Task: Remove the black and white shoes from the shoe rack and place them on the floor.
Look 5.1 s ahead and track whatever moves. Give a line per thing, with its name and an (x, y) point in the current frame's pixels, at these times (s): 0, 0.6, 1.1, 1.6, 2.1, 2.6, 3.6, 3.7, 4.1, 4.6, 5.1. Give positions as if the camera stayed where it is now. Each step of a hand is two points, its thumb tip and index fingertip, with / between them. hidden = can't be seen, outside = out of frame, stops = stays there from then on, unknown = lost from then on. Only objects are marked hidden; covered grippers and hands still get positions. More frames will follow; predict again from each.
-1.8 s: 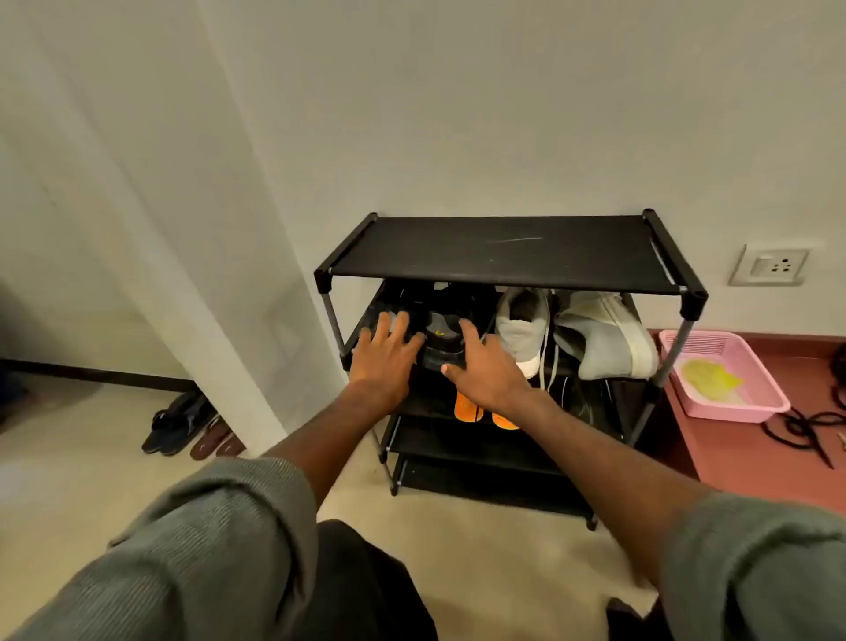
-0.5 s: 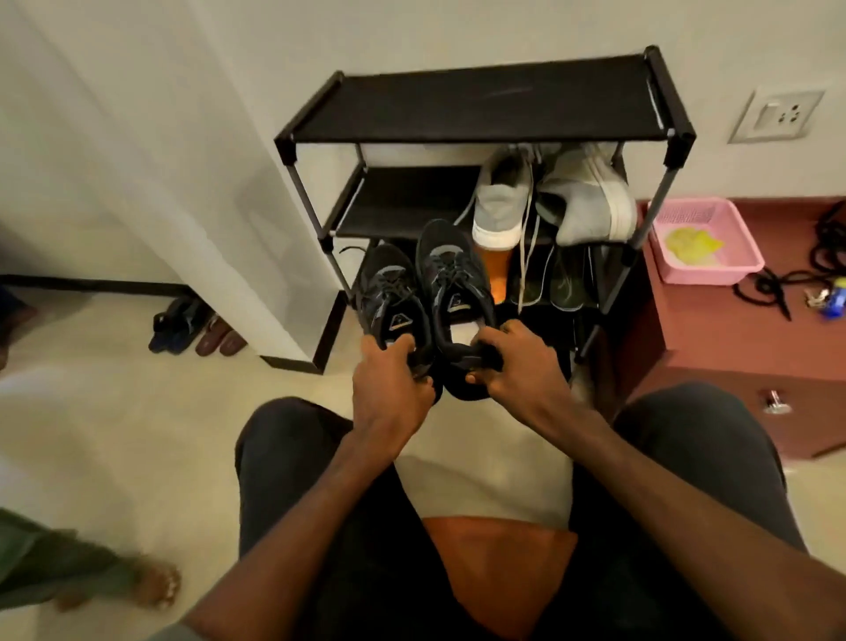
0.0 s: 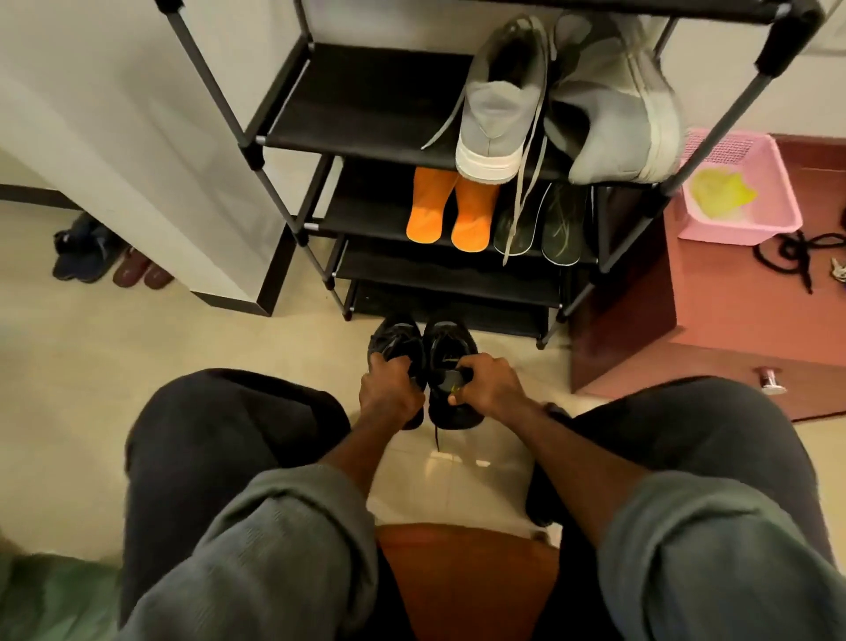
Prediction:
black lace-up sneaker: (397, 359) (392, 367) (396, 376) stops
black lace-up sneaker: (452, 373) (436, 388) (431, 399) stops
white and grey sneaker: (502, 100) (502, 100) (502, 100) (502, 100) (516, 82) (503, 222) (492, 370) (488, 376) (488, 377) (483, 389) (483, 389)
white and grey sneaker: (611, 100) (611, 100) (611, 100) (611, 100) (616, 82) (594, 236) (535, 383) (529, 388) (527, 392) (526, 410) (526, 410)
left hand: (416, 386)/(407, 369) (394, 419)/(381, 410) (438, 316)/(428, 311) (526, 164)/(519, 79) (524, 133)/(504, 115) (523, 340)/(510, 312) (497, 407)/(488, 389) (494, 413)/(485, 398) (497, 403)/(492, 393) (454, 256)/(453, 266) (420, 233)/(420, 246)
right hand: (444, 401)/(451, 372) (432, 439)/(426, 426) (473, 320)/(460, 314) (581, 177)/(584, 106) (618, 159)/(618, 109) (564, 349)/(579, 342) (531, 410)/(537, 404) (530, 419)/(539, 411) (524, 399)/(521, 400) (496, 287)/(485, 288) (466, 241)/(458, 241)

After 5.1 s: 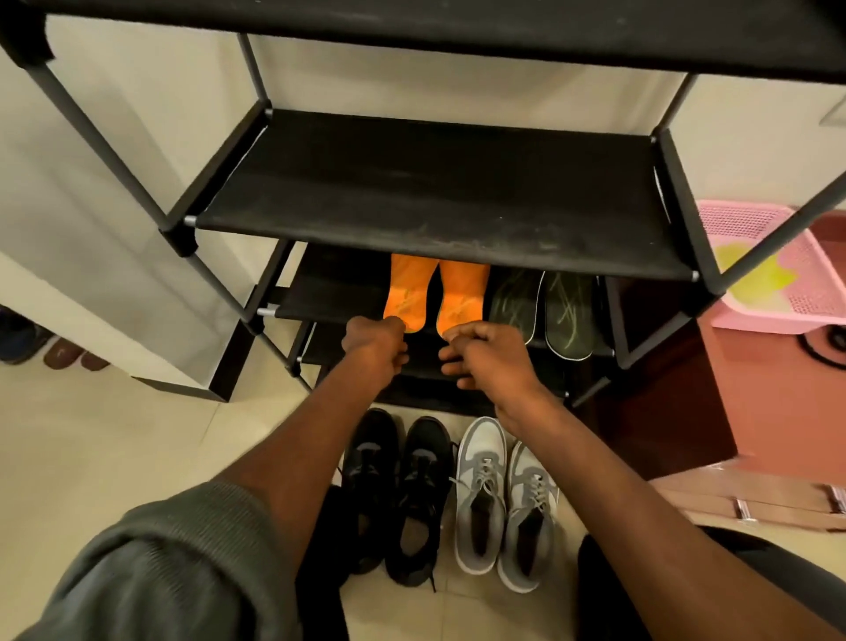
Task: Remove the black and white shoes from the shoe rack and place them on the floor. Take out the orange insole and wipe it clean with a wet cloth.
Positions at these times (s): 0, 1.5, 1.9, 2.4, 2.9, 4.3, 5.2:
orange insole: (410, 291) (635, 447) (640, 427) (629, 430) (628, 431) (520, 443) (532, 459)
small yellow cloth: (753, 274) (753, 274) (753, 274) (740, 262) (821, 258) (589, 373) (597, 348)
left hand: (398, 321)/(399, 335) (662, 333)/(719, 400) (667, 319)/(707, 374) (654, 324)/(703, 372) (658, 322)/(702, 371) (519, 333)/(562, 368) (548, 331)/(582, 362)
right hand: (456, 338)/(445, 339) (843, 381)/(826, 393) (769, 259)/(802, 270) (725, 278)/(756, 269) (821, 275)/(827, 253) (592, 378)/(585, 349) (598, 354)/(587, 333)

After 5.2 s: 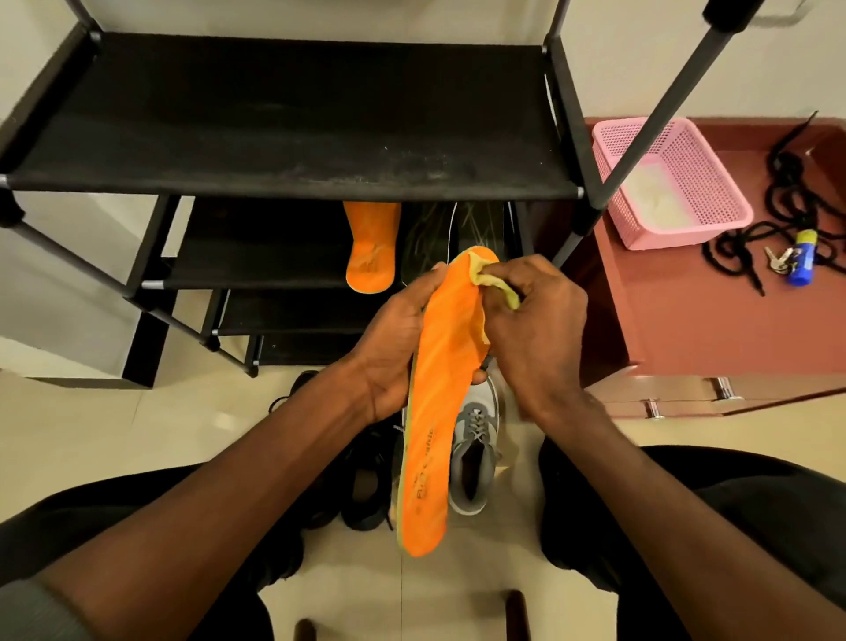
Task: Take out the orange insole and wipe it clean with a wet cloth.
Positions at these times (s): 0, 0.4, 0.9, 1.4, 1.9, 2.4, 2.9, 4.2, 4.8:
orange insole: (442, 397) (436, 406) (419, 372) (422, 371) (414, 365) (418, 365) (414, 371) (412, 379) (419, 383)
small yellow cloth: (490, 278) (479, 284) (433, 273) (459, 245) (439, 263) (466, 237) (436, 263) (442, 269) (461, 248)
left hand: (439, 265)/(481, 294) (445, 274)/(489, 299) (420, 251)/(453, 269) (426, 245)/(462, 262) (418, 240)/(452, 257) (420, 240)/(460, 259) (414, 245)/(452, 260) (420, 261)/(449, 281) (426, 259)/(466, 276)
right hand: (495, 284)/(484, 264) (482, 293)/(466, 269) (443, 284)/(424, 259) (461, 255)/(452, 224) (446, 276)/(431, 250) (472, 252)/(465, 223) (442, 274)/(428, 254) (442, 271)/(428, 256) (465, 253)/(449, 232)

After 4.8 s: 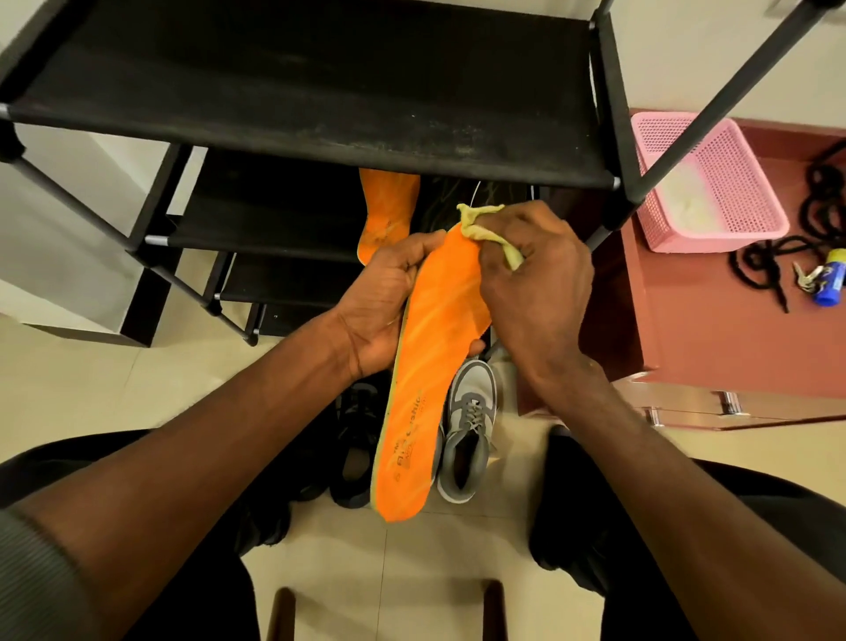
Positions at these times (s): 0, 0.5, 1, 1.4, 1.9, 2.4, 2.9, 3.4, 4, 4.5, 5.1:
orange insole: (426, 367) (427, 364) (431, 363) (410, 344) (427, 355) (418, 351) (413, 356) (426, 353) (415, 345) (411, 341) (414, 348)
small yellow cloth: (485, 230) (502, 221) (496, 225) (451, 263) (488, 228) (455, 249) (444, 253) (510, 215) (491, 233) (446, 269) (482, 234)
left hand: (445, 239)/(487, 261) (446, 240)/(486, 264) (446, 242)/(487, 266) (419, 223)/(448, 245) (439, 228)/(474, 250) (431, 226)/(474, 251) (430, 231)/(469, 254) (443, 231)/(485, 257) (433, 222)/(462, 245) (420, 222)/(459, 242) (439, 228)/(469, 250)
right hand: (487, 237)/(472, 213) (504, 229)/(492, 203) (503, 230)/(490, 203) (453, 270)/(436, 252) (491, 231)/(478, 207) (459, 251)/(442, 232) (448, 257)/(430, 243) (515, 218)/(501, 192) (497, 233)/(482, 213) (443, 272)/(424, 256) (484, 236)/(467, 218)

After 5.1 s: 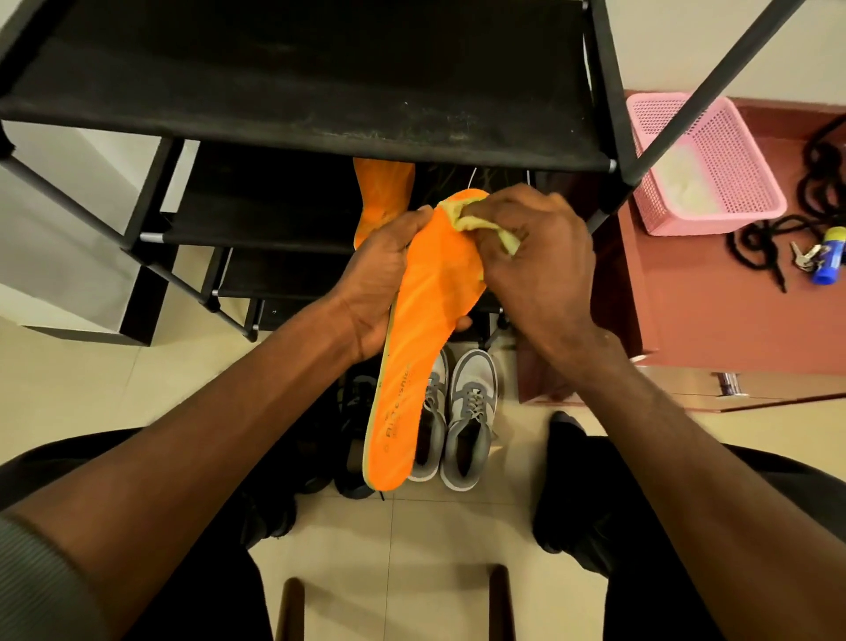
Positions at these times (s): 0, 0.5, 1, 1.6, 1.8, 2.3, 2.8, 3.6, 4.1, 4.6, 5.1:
small yellow cloth: (478, 221) (484, 229) (498, 215) (479, 227) (461, 237) (489, 222) (442, 253) (425, 269) (424, 273) (436, 261) (453, 250)
left hand: (436, 216)/(466, 237) (426, 196)/(459, 230) (431, 202)/(459, 225) (429, 206)/(461, 233) (430, 215)/(466, 246) (429, 198)/(452, 225) (420, 211)/(450, 233) (425, 218)/(467, 242) (430, 223)/(460, 244) (432, 220)/(465, 243) (431, 227)/(474, 245)
right hand: (481, 223)/(463, 205) (487, 228)/(471, 208) (502, 216)/(485, 197) (484, 229)/(468, 208) (460, 241)/(442, 220) (499, 229)/(486, 203) (447, 259)/(431, 238) (429, 267)/(409, 256) (427, 271)/(408, 263) (437, 261)/(417, 252) (452, 251)/(433, 238)

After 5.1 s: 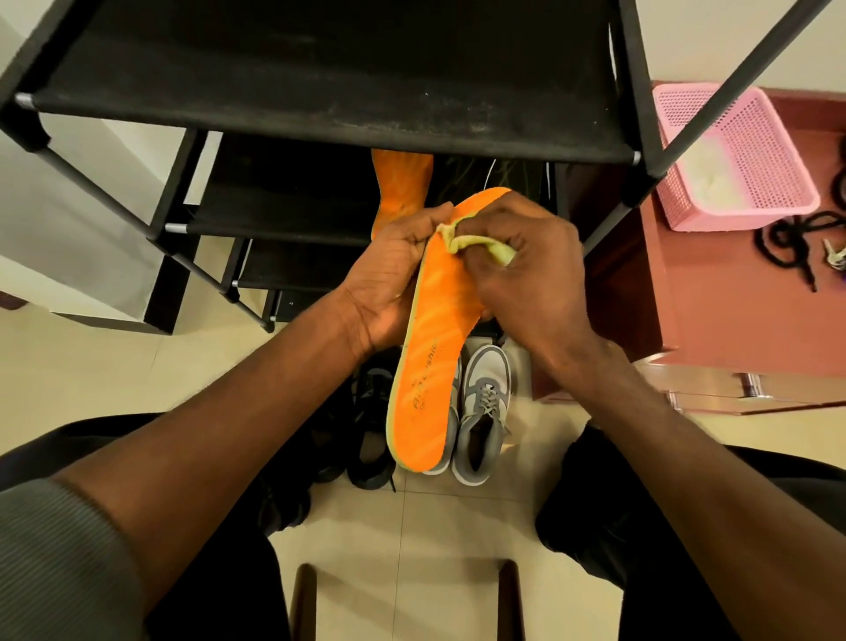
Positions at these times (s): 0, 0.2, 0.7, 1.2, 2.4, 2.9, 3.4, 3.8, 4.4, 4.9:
orange insole: (439, 330) (437, 321) (440, 313) (441, 311) (447, 327) (438, 333) (439, 321) (441, 314) (442, 311) (435, 310)
small yellow cloth: (471, 242) (476, 235) (477, 242) (455, 256) (526, 215) (447, 270) (449, 256) (459, 262) (513, 214) (497, 230)
left hand: (450, 218)/(493, 236) (447, 204)/(480, 225) (439, 198)/(463, 219) (435, 200)/(478, 223) (456, 213)/(491, 234) (451, 224)/(484, 248) (441, 212)/(479, 235) (442, 205)/(467, 219) (461, 196)/(489, 220) (440, 194)/(464, 220)
right hand: (470, 243)/(451, 230) (479, 235)/(460, 219) (472, 246)/(458, 228) (458, 256)/(436, 245) (528, 218)/(512, 196) (446, 271)/(425, 258) (453, 263)/(430, 248) (462, 265)/(437, 254) (515, 214)/(499, 191) (501, 235)/(482, 213)

